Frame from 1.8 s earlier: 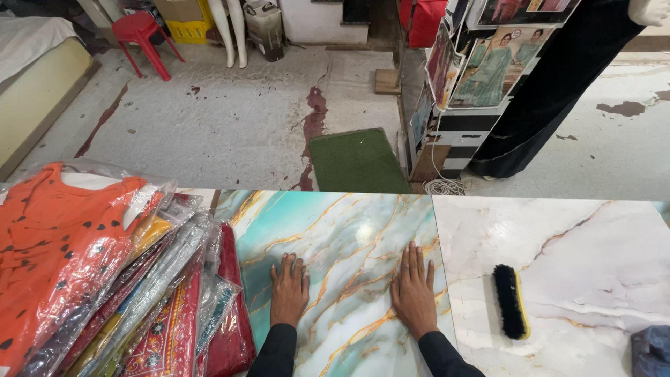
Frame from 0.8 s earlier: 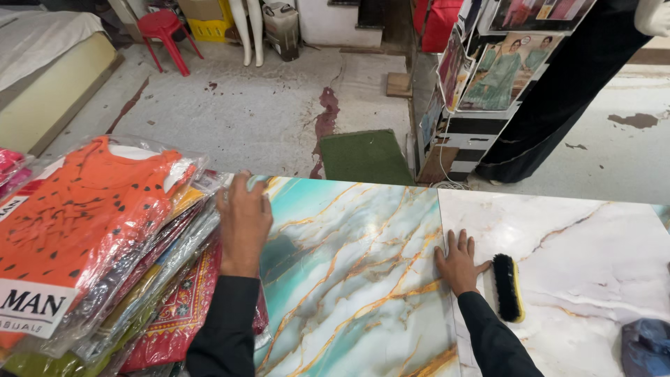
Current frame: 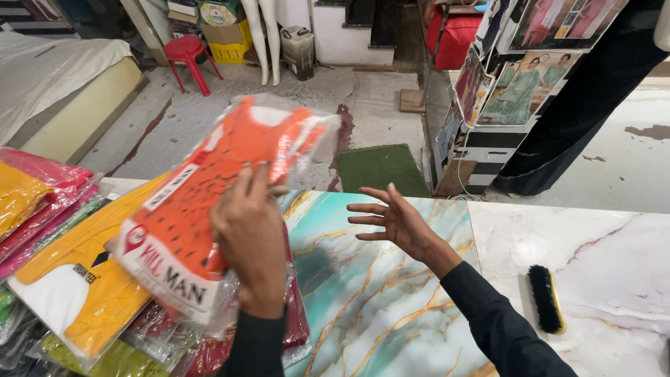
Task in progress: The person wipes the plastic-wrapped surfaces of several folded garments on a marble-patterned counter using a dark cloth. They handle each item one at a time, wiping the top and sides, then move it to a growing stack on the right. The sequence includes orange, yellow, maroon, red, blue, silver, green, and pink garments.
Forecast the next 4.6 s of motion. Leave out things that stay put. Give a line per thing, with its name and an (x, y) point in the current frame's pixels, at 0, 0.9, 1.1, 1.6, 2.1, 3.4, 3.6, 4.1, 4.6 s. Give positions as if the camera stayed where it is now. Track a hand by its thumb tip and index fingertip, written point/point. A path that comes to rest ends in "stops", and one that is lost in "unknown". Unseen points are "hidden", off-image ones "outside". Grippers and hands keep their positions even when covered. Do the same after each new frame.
orange dotted garment in plastic: (225, 199) (441, 256) (431, 265) (414, 273) (418, 271) (424, 269) (419, 269) (421, 270) (405, 246)
dark brown and blue cloth: outside outside outside (504, 241) (475, 228) (399, 235) (413, 232) (386, 252) (533, 243)
left hand: (268, 193)/(259, 170) (409, 260)/(386, 247) (399, 266)/(381, 264) (381, 277)/(375, 264) (379, 276)/(373, 262) (377, 277)/(371, 264) (374, 277)/(370, 266) (369, 278)/(367, 268) (390, 237)/(390, 224)
right hand: (392, 187)/(362, 192) outside outside (510, 242)/(507, 238) (463, 241)/(461, 218) (384, 273)/(379, 253) (416, 268)/(406, 249) (389, 287)/(379, 267) (530, 268)/(529, 250)

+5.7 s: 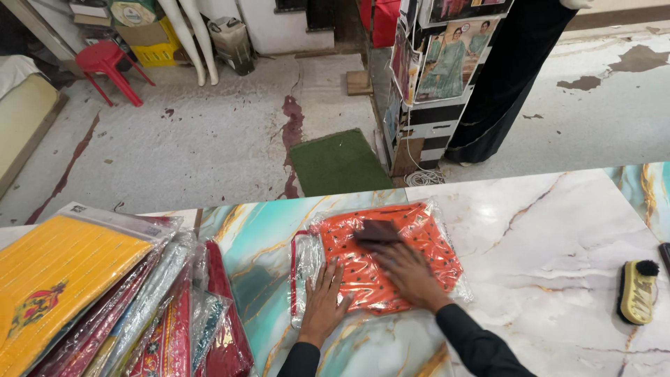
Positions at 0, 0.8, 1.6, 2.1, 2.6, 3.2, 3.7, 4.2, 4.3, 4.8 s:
orange dotted garment in plastic: (377, 260) (375, 261) (385, 227) (370, 269) (377, 264) (387, 251) (382, 230) (318, 217) (376, 204) (601, 231)
dark brown and blue cloth: (379, 239) (404, 220) (473, 247) (417, 249) (496, 235) (528, 243) stops
left hand: (351, 296)/(340, 265) (348, 300)/(335, 270) (324, 238)/(320, 238) (318, 323)/(337, 303) (328, 326)/(336, 292) (350, 298)/(334, 272) (317, 250)/(312, 242) (416, 219)/(415, 223) (503, 261)/(496, 256) (534, 299)/(559, 301)
right hand: (388, 274)/(379, 255) (380, 256)/(376, 231) (452, 250)/(466, 220) (401, 257)/(403, 243) (461, 254)/(473, 232) (429, 318)/(443, 295) (441, 257)/(451, 238) (507, 248)/(473, 253) (507, 236)/(472, 237) (639, 279)/outside

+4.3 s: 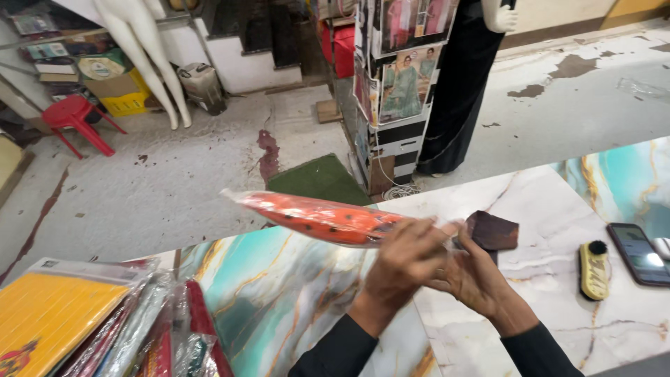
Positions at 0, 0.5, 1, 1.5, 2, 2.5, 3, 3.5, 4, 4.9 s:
orange dotted garment in plastic: (335, 220) (544, 224) (522, 240) (508, 234) (491, 238) stops
dark brown and blue cloth: (490, 234) (490, 234) (440, 254) (387, 248) (364, 261) (364, 261) (364, 261) (401, 259) (328, 275) (326, 272)
yellow garment in plastic: (47, 330) (47, 330) (47, 330) (47, 330) (47, 330) outside (286, 283) (310, 278) (312, 274) (324, 272)
left hand: (441, 255)/(435, 252) (492, 291)/(512, 290) (421, 280)/(427, 270) (393, 297)/(386, 275) (124, 310)/(108, 286) (59, 350)/(44, 337) (318, 342)/(317, 317) (282, 313)/(264, 306) (288, 318)/(285, 306) (294, 314)/(295, 304)
right hand: (454, 236)/(429, 241) (577, 262)/(617, 253) (546, 275)/(581, 269) (508, 272)/(560, 264) (216, 262)/(207, 236) (114, 284)/(115, 263) (369, 289)/(364, 279) (398, 248)/(398, 243) (307, 294)/(303, 278) (293, 280)/(291, 268)

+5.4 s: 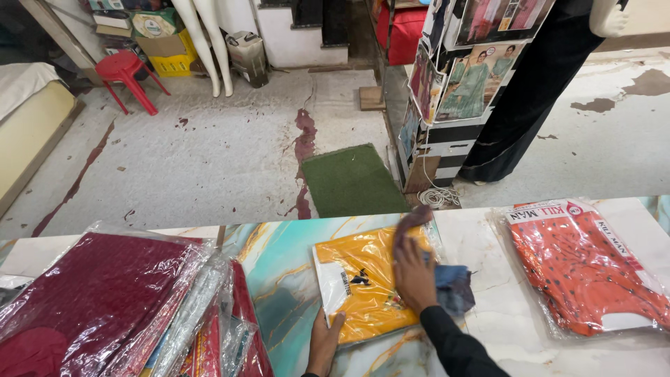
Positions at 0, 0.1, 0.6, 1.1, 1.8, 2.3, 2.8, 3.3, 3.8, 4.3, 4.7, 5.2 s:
dark brown and blue cloth: (431, 264) (401, 285) (511, 273) (498, 264) (430, 256) (425, 255) (424, 257) (500, 270) (504, 268) (365, 279) (424, 243) (463, 256)
yellow garment in plastic: (377, 283) (385, 278) (392, 217) (374, 282) (376, 284) (374, 283) (375, 280) (384, 286) (390, 245) (384, 261) (375, 266) (381, 269)
left hand: (342, 313)/(337, 301) (344, 311)/(341, 301) (373, 283)/(380, 269) (316, 300)/(313, 276) (348, 295)/(339, 264) (345, 298)/(337, 265) (346, 297)/(336, 263) (344, 289)/(331, 269) (361, 309)/(369, 297) (352, 332)/(354, 305) (356, 330)/(361, 302) (348, 329)/(357, 308)
right hand: (396, 267)/(398, 249) (361, 299)/(352, 280) (493, 280)/(498, 259) (484, 255)/(481, 251) (398, 253)/(403, 232) (394, 255)/(397, 234) (395, 253)/(400, 233) (483, 284)/(489, 264) (490, 281)/(495, 264) (356, 301)/(349, 275) (399, 252)/(408, 231) (458, 257)/(459, 236)

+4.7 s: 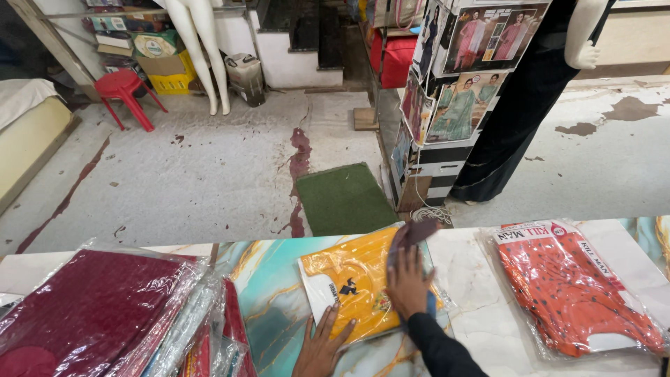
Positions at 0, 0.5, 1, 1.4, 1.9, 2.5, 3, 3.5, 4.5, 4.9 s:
dark brown and blue cloth: (414, 262) (452, 275) (506, 300) stops
yellow garment in plastic: (366, 285) (372, 288) (355, 300) (395, 292) (595, 275) (603, 278) (594, 285) stops
maroon garment in plastic: (89, 317) (89, 317) (89, 317) (89, 317) (89, 317) (89, 317) (89, 317) outside (396, 311) (406, 306)
red patterned garment in plastic: hidden hidden hidden hidden hidden hidden hidden outside (294, 292) (289, 286)
left hand: (348, 350)/(352, 321) (340, 349)/(349, 327) (302, 312)/(283, 302) (339, 281)/(340, 280) (419, 310)/(417, 287) (412, 307)/(415, 286) (233, 294)/(211, 265) (124, 337)/(123, 321) (325, 315)/(321, 290) (302, 298)/(290, 278)
right hand: (389, 271)/(398, 250) (447, 276)/(448, 255) (410, 307)/(430, 285) (454, 296)/(449, 289) (634, 303)/(643, 297) (624, 315)/outside (371, 249)/(381, 220) (218, 279)/(220, 255) (461, 307)/(458, 286) (463, 304)/(459, 294)

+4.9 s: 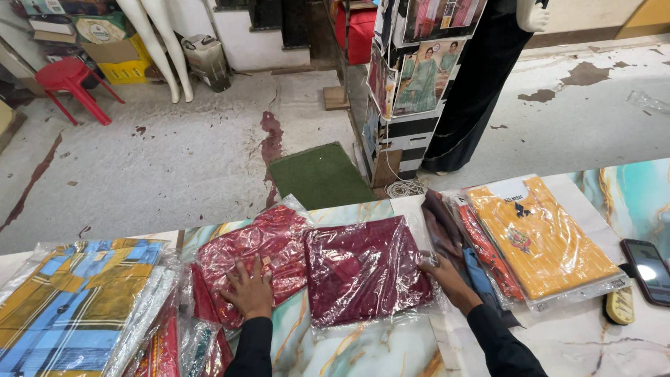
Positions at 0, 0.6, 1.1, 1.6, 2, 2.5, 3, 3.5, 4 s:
dark brown and blue cloth: (459, 249) (447, 255) (348, 266) (339, 284) (371, 257) (455, 242) (460, 244) (469, 233) (337, 260)
maroon garment in plastic: (366, 270) (366, 259) (370, 256) (369, 251) (375, 257) (370, 258) (386, 217) (364, 261) (362, 257)
left hand: (269, 272)/(256, 254) (354, 322)/(348, 285) (349, 323)/(347, 294) (344, 317)/(337, 293) (348, 320)/(347, 293) (330, 282)/(318, 265) (371, 215)/(368, 210) (314, 313)/(326, 289) (339, 315)/(340, 288)
right hand: (421, 264)/(418, 255) (455, 240)/(454, 238) (353, 286)/(342, 263) (334, 292)/(322, 275) (346, 269)/(344, 249) (448, 259)/(448, 241) (451, 259)/(451, 242) (478, 243)/(476, 241) (362, 278)/(349, 259)

